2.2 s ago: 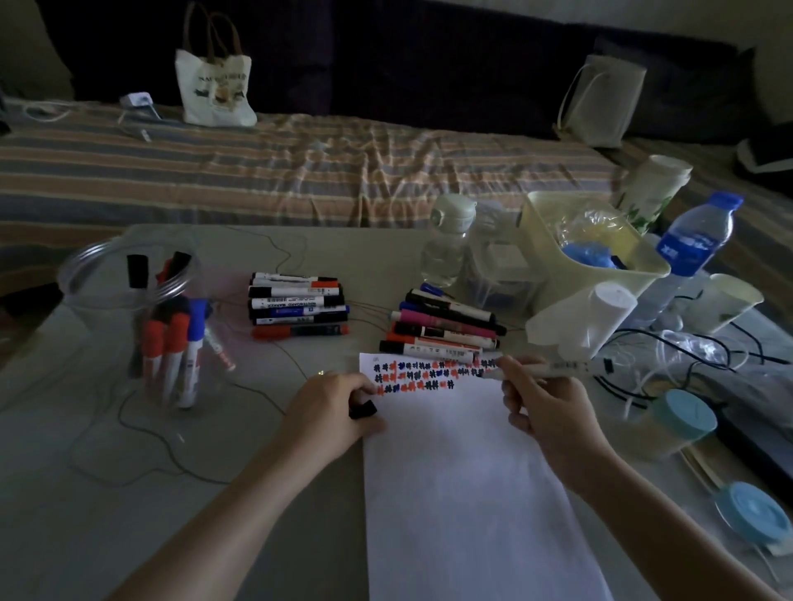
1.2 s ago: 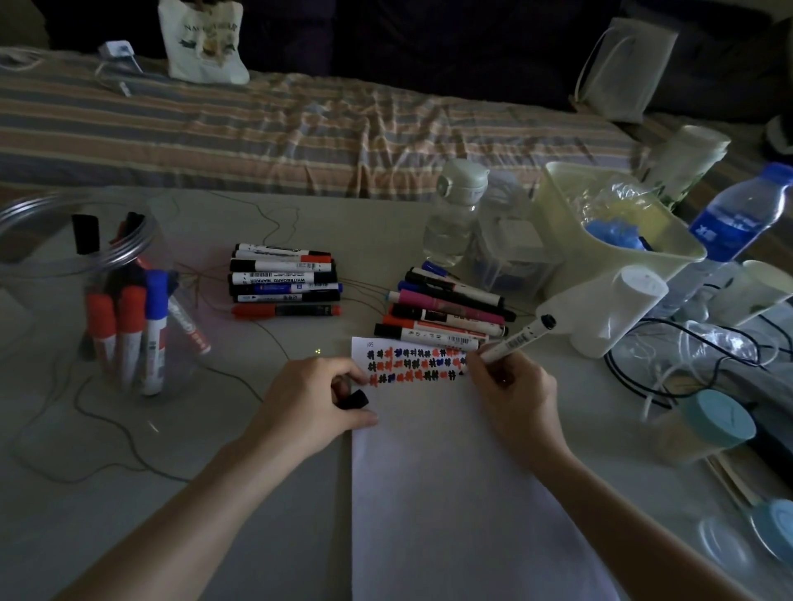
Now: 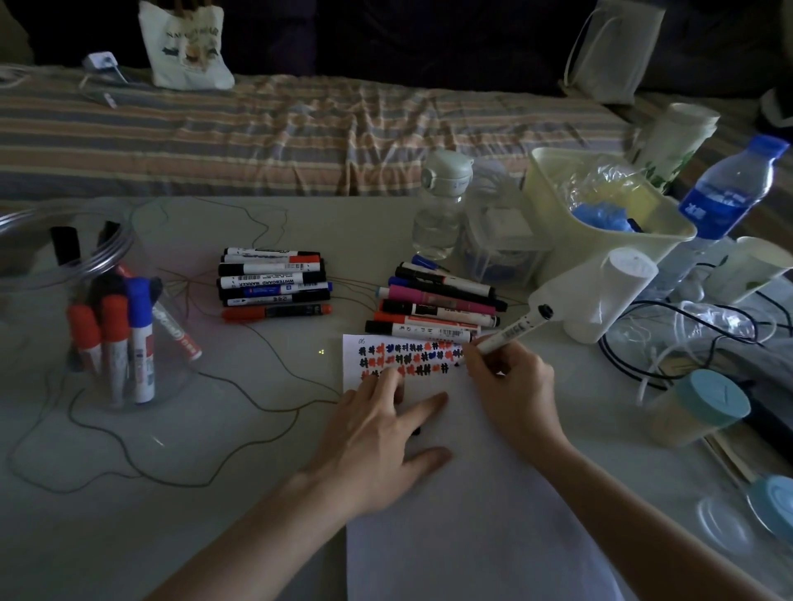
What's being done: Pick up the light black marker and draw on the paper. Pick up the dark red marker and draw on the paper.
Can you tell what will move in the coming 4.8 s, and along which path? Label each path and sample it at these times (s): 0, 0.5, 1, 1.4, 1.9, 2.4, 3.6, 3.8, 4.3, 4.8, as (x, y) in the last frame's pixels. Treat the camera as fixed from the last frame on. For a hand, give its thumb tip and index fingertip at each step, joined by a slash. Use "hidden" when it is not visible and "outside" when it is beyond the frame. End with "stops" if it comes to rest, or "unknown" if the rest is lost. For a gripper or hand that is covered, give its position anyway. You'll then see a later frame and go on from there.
white marker with black cap: (508, 335) (509, 335) (526, 318) (477, 359) (436, 347) (412, 364) (442, 279) (435, 280) (450, 290) (450, 290)
dark marker with red cap: (276, 311) (276, 311) (276, 311) (276, 311) (276, 311) (276, 311) (276, 311) (276, 311) (282, 322) (322, 359)
left hand: (454, 445)/(450, 378) (435, 421)/(445, 375) (385, 364)/(387, 359) (320, 370)/(322, 353) (315, 366)/(320, 354) (313, 373)/(319, 361) (314, 414)/(309, 372) (310, 416)/(305, 374) (284, 419)/(277, 363) (258, 375)/(251, 332)
right hand: (469, 346)/(474, 360) (467, 348)/(470, 360) (478, 321)/(476, 338) (432, 347)/(414, 358) (387, 335)/(376, 350) (354, 357)/(349, 382) (462, 284)/(472, 276) (458, 286)/(463, 275) (255, 321)/(270, 291) (305, 353)/(318, 363)

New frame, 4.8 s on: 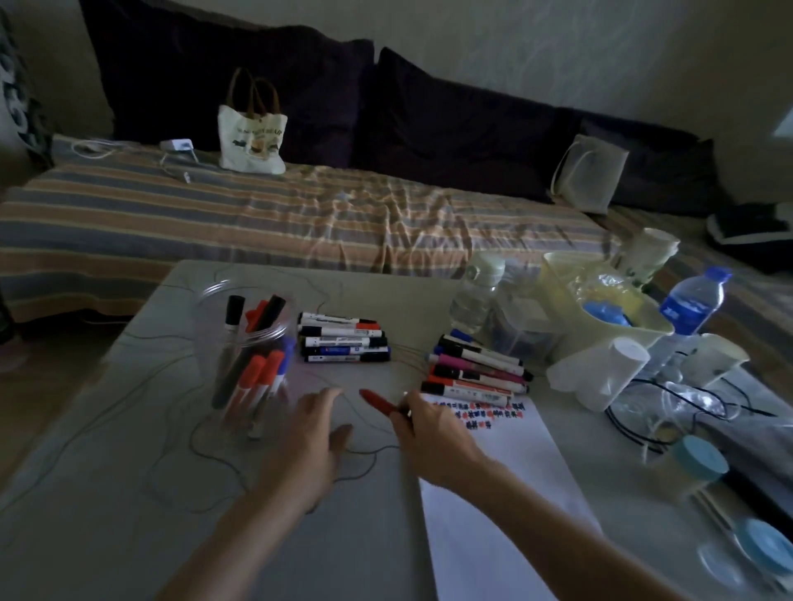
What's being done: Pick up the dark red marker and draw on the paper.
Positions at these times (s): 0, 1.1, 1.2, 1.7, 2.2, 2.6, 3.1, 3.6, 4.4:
dark marker with red cap: (396, 410) (529, 424) (523, 432) (581, 405) (541, 403) (536, 405) (539, 405) (538, 406) (521, 430)
left hand: (352, 419)/(345, 384) (416, 422)/(410, 421) (416, 435)/(413, 424) (439, 457)/(426, 411) (439, 457)/(426, 415) (438, 457)/(425, 417) (438, 457)/(424, 416) (438, 456)/(425, 418) (385, 403)/(382, 397)
right hand: (392, 404)/(397, 413) (530, 431)/(507, 410) (541, 437)/(523, 391) (551, 399)/(539, 411) (510, 408)/(513, 421) (507, 408)/(508, 425) (511, 409)/(512, 424) (510, 408)/(511, 424) (492, 414)/(479, 419)

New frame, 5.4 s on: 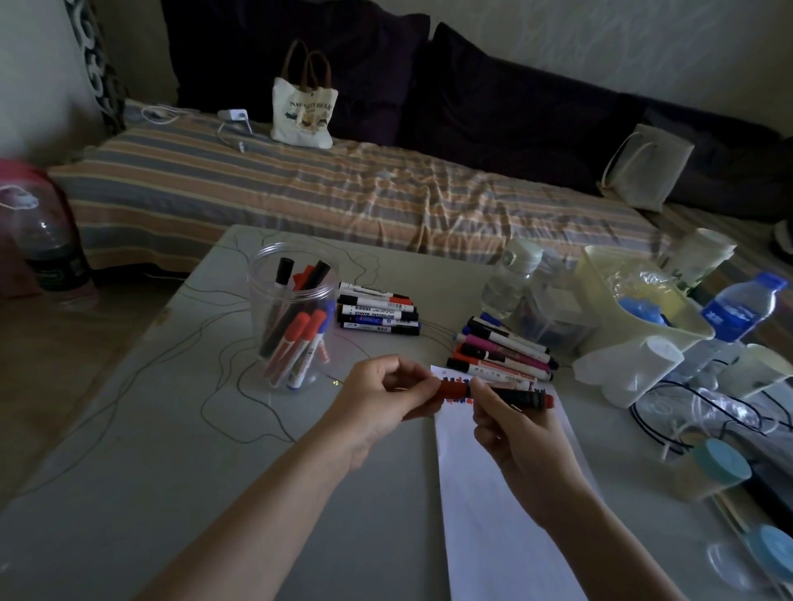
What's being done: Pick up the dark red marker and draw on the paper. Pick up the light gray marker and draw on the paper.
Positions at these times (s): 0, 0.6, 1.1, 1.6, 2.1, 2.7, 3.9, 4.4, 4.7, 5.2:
dark marker with red cap: (496, 395) (471, 395) (524, 325) (518, 331) (512, 336) stops
light gray whiteboard marker with black cap: (379, 328) (379, 328) (379, 328) (379, 328) (372, 322) (493, 388) (486, 397) (512, 438) (507, 430) (548, 430)
left hand: (435, 383)/(432, 378) (433, 372)/(440, 361) (421, 416)/(404, 371) (409, 412)/(399, 376) (395, 416)/(387, 374) (432, 378)/(432, 377) (456, 362)/(463, 368) (499, 421)/(498, 424) (473, 401)/(474, 419) (435, 415)/(437, 407)
right hand: (476, 387)/(467, 386) (487, 407)/(482, 403) (537, 327)/(537, 322) (439, 328)/(426, 309) (383, 321)/(387, 308) (482, 381)/(474, 386) (502, 399)/(495, 414) (516, 441)/(503, 440) (525, 443)/(520, 425) (540, 437)/(524, 425)

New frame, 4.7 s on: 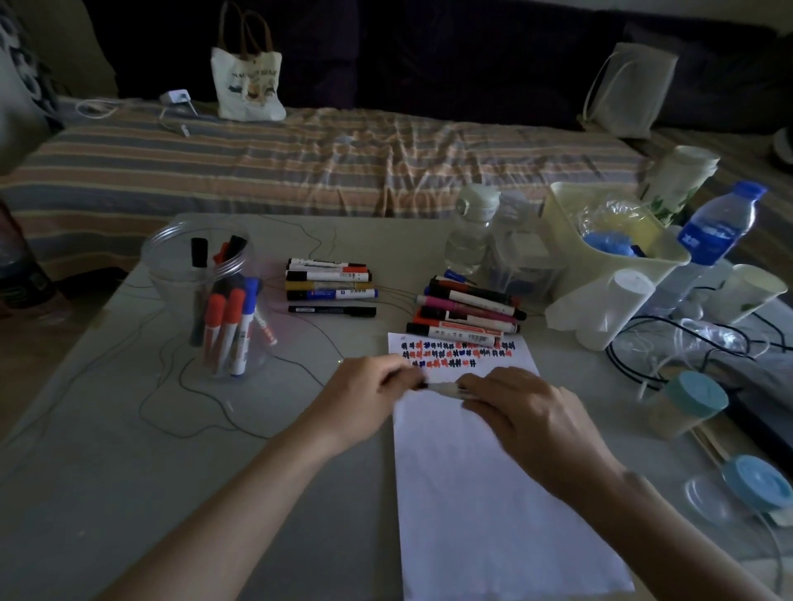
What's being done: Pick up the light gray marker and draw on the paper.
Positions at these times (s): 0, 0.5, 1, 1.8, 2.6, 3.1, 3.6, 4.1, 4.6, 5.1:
light gray whiteboard marker with black cap: (454, 390) (502, 385) (552, 356) (530, 341) (529, 343) (532, 338) (486, 322) (446, 340) (426, 350) (415, 335)
left hand: (415, 365)/(419, 383) (386, 384)/(386, 375) (413, 396)/(406, 368) (413, 400)/(406, 371) (412, 401)/(407, 371) (401, 385)/(405, 371) (373, 371)/(375, 360) (346, 349)/(354, 345) (353, 355)/(362, 348) (355, 343)/(361, 324)
right hand: (474, 402)/(468, 383) (496, 393)/(476, 383) (524, 336)/(508, 345) (493, 347)/(498, 365) (492, 348)/(498, 368) (494, 347)/(498, 369) (431, 329)/(430, 339) (407, 323)/(391, 353) (382, 341)/(371, 354) (412, 303)/(396, 324)

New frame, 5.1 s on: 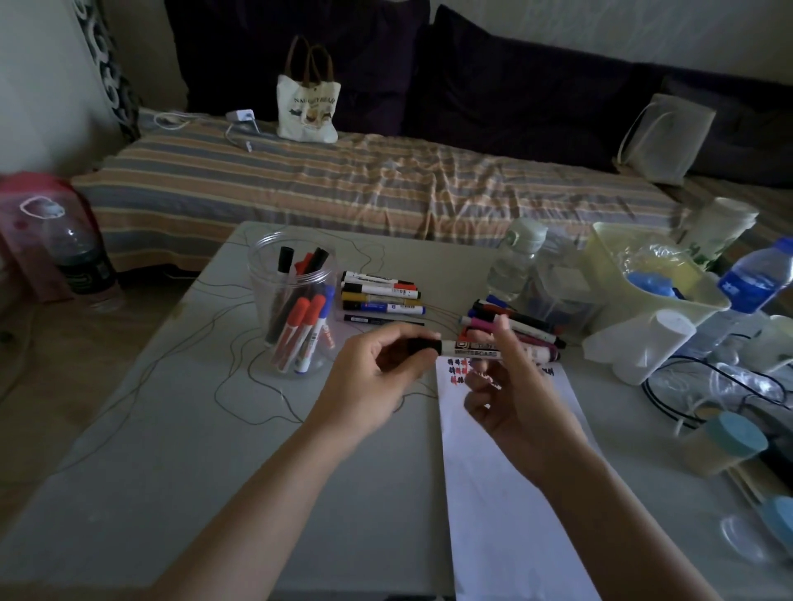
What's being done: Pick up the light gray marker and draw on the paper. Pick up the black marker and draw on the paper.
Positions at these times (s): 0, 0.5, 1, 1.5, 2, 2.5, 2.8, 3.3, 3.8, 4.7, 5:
light gray whiteboard marker with black cap: (481, 351) (377, 306) (249, 232) (280, 259) (307, 282) stops
slim black marker: (382, 321) (382, 321) (382, 321) (382, 321) (382, 321) (384, 331) (463, 357) (547, 398) (600, 399) (580, 374) (578, 375)
left hand: (431, 352)/(440, 335) (356, 287)/(336, 265) (222, 217)/(187, 198) (335, 279)/(336, 262) (368, 396)/(362, 363) (371, 395)/(364, 365) (408, 370)/(403, 360) (500, 386)/(513, 389) (447, 379)/(454, 378) (459, 419)/(462, 392) (459, 419)/(462, 392)
right hand: (489, 321)/(470, 338) (401, 330)/(396, 335) (391, 327)/(386, 326) (410, 342)/(406, 336) (421, 344)/(414, 318) (387, 332)/(394, 333) (457, 353)/(450, 361) (525, 382)/(512, 395) (567, 385)/(553, 387) (543, 374)/(544, 396) (541, 376)/(541, 393)

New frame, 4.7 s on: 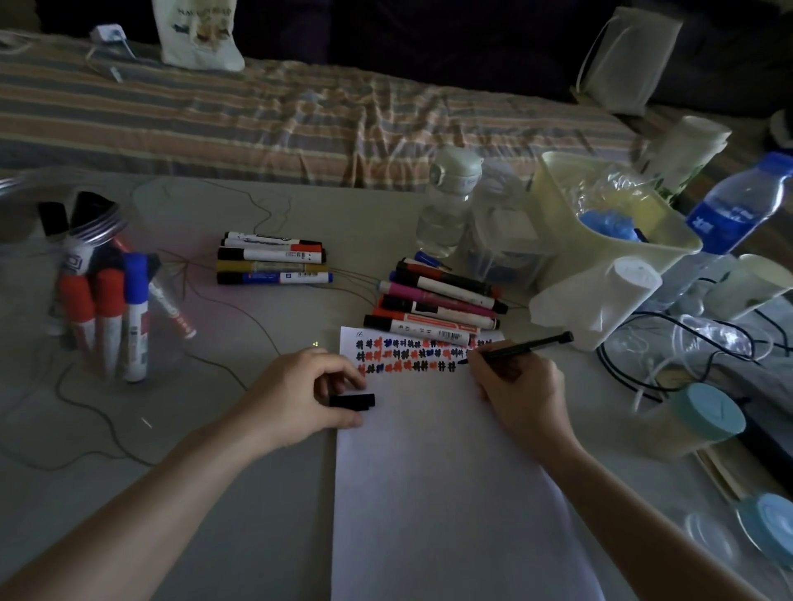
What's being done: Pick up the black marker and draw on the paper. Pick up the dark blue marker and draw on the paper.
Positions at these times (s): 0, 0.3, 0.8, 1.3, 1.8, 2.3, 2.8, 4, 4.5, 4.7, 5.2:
slim black marker: (520, 348) (518, 350) (520, 350) (519, 351) (535, 326) (441, 358) (383, 351) (187, 280) outside (32, 215) (98, 253)
left hand: (365, 422)/(368, 387) (365, 423)/(368, 386) (366, 422)/(368, 385) (365, 423)/(367, 388) (353, 384)/(363, 363) (264, 390)/(276, 375) (233, 381)/(243, 362) (34, 241)/outside outside outside (247, 384)/(266, 348)
right hand: (476, 351)/(478, 378) (474, 353)/(473, 375) (475, 353)/(477, 372) (475, 353)/(474, 365) (476, 321)/(471, 332) (377, 339)/(366, 355) (308, 335)/(298, 358) (178, 315)/(174, 343) (270, 295)/(227, 320) (292, 304)/(248, 330) (338, 354)/(332, 338)

